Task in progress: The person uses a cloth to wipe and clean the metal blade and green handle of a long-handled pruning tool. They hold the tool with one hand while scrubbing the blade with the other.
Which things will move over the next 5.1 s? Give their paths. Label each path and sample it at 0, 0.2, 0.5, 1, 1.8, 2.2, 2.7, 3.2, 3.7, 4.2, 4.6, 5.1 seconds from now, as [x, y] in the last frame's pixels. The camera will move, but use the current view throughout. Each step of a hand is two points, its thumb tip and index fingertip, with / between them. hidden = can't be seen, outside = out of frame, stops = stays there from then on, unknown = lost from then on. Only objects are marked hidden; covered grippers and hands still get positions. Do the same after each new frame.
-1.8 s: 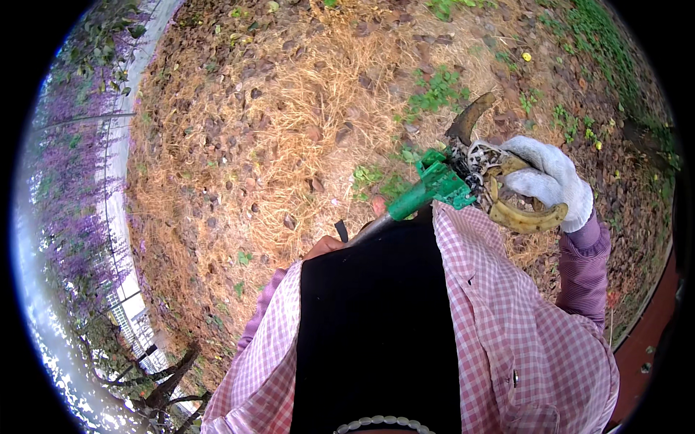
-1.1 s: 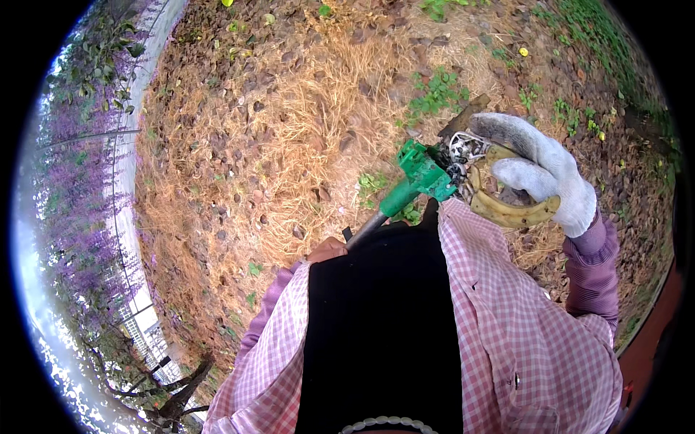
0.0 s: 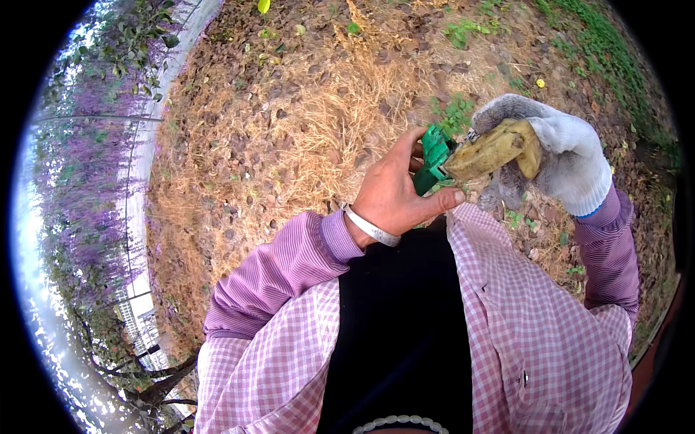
long-handled pole tool with green head and curved claws: [435, 157] [419, 153] [431, 180] [433, 186] [416, 185] [421, 180] [408, 175] [404, 175] [393, 175] [389, 174] [386, 173] [391, 179]
left hand: [458, 202]/[424, 132] [449, 179]/[416, 132] [429, 178]/[412, 143] [425, 180]/[417, 147] [412, 185]/[393, 147] [410, 179]/[393, 144] [402, 176]/[381, 142] [396, 171]/[383, 142] [387, 169]/[377, 140] [383, 166]/[376, 144] [376, 164]/[369, 142] [384, 171]/[375, 143]
right hand: [541, 126]/[488, 116] [519, 178]/[470, 113] [465, 167]/[465, 133] [463, 121]/[459, 114] [427, 140]/[438, 120] [424, 126]/[442, 108] [408, 124]/[414, 104] [379, 105]/[402, 85] [393, 103]/[419, 87] [400, 118]/[413, 96] [391, 126]/[404, 102] [375, 128]/[388, 107]

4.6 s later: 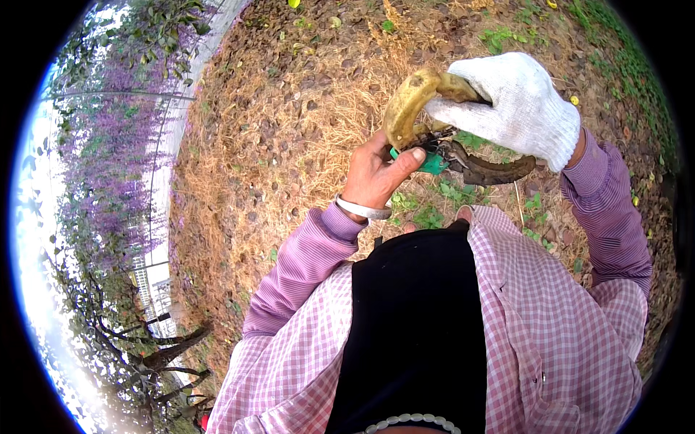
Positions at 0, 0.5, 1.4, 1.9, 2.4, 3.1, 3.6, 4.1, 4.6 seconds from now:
long-handled pole tool with green head and curved claws: [431, 164] [435, 170] [430, 178] [435, 190] [430, 200] [427, 200] [420, 197] [417, 182] [422, 176]
left hand: [422, 154]/[414, 131] [428, 161]/[420, 134] [419, 166]/[418, 144] [428, 174]/[429, 153] [420, 171]/[429, 189] [420, 164]/[430, 198] [412, 162]/[426, 195] [404, 151]/[418, 173] [411, 160]/[420, 147]
right hand: [443, 115]/[456, 93] [426, 115]/[439, 97] [442, 100]/[419, 91] [438, 113]/[415, 105] [435, 135]/[419, 132] [406, 116]/[408, 121] [405, 103]/[411, 98] [461, 83]/[455, 80] [472, 98]/[463, 87]

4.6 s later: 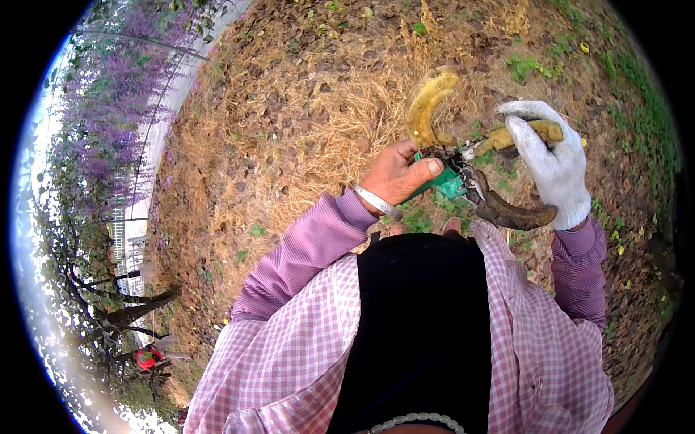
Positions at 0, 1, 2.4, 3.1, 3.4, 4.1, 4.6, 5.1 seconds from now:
long-handled pole tool with green head and curved claws: [446, 182] [429, 185] [432, 180] [446, 164] [452, 175] [443, 185] stops
left hand: [441, 165]/[446, 154] [459, 216]/[426, 152] [432, 229]/[409, 144] [353, 244]/[345, 238] [352, 240]/[343, 244] [345, 237]/[335, 246] stops
right hand: [513, 124]/[505, 111] [530, 154]/[498, 119] [481, 113]/[474, 103] [482, 104]/[473, 89] [476, 115]/[472, 102] [465, 139]/[455, 115] [479, 166]/[458, 142] [478, 162]/[454, 150]

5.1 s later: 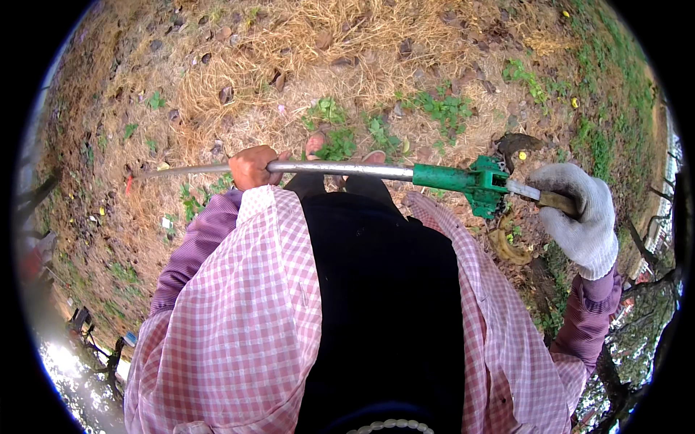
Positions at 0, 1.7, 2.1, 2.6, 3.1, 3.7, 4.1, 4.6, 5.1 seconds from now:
long-handled pole tool with green head and curved claws: [480, 184] [466, 199] [467, 192] [467, 162] [459, 145] [449, 136] [444, 155] [441, 179] [442, 190]
left hand: [288, 152]/[268, 169] [292, 166]/[276, 181] [307, 164]/[290, 174] [307, 143]/[294, 147] [302, 136]/[292, 136] [294, 138]/[286, 133] [296, 148]/[287, 149] [293, 163]/[284, 163] [298, 172]/[286, 173]
right hand: [550, 208]/[541, 181] [516, 225]/[505, 207] [504, 207]/[505, 197] [533, 166]/[522, 148] [494, 129]/[504, 132] [529, 111]/[533, 100] [498, 140]/[513, 146] [482, 159]/[486, 158] [463, 153]/[480, 154]

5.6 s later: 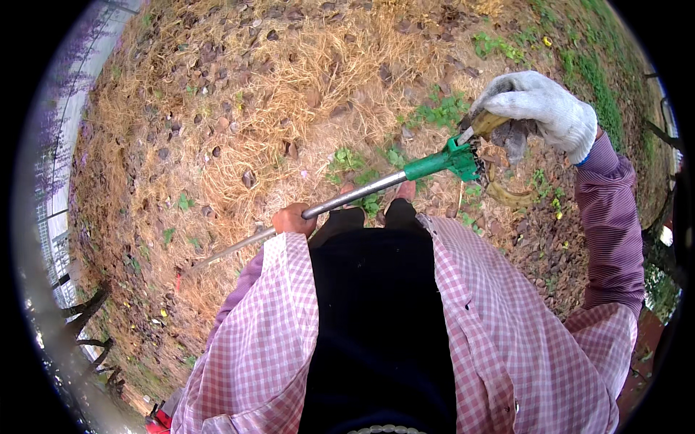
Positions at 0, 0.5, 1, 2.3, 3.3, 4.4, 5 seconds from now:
long-handled pole tool with green head and curved claws: [456, 158] [455, 156] [460, 168] [445, 188] [436, 172] [428, 169] [428, 167]
left hand: [317, 207]/[309, 214] [316, 208]/[308, 213] [328, 214]/[314, 221] [317, 228]/[309, 238] [316, 221]/[308, 228] [313, 225]/[307, 229] [312, 225]/[305, 230]
right hand: [495, 101]/[486, 111] [484, 111]/[498, 108] [502, 172]/[516, 160] [482, 211]/[494, 200] [462, 209]/[480, 193] [511, 146]/[506, 133] [508, 151]/[500, 136]

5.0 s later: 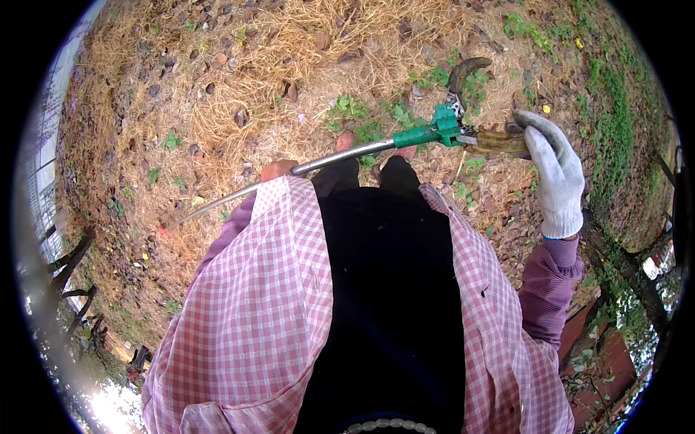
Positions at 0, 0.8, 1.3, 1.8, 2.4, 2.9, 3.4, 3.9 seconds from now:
long-handled pole tool with green head and curved claws: [443, 127] [449, 151] [444, 146] [446, 122] [443, 123] [443, 127] [438, 122] [405, 94]
left hand: [306, 170]/[298, 174] [307, 175]/[297, 183] [299, 178]/[294, 181] [299, 161]/[292, 167] [296, 161]/[288, 171] [296, 163]/[289, 175] [297, 163]/[288, 169] [288, 149]/[281, 152]
right hand: [536, 131]/[528, 114] [484, 185]/[509, 174] [479, 172]/[497, 157] [477, 159]/[502, 146] [476, 169]/[500, 161] [468, 175]/[493, 173] [481, 159]/[508, 147] [631, 156]/[584, 105]

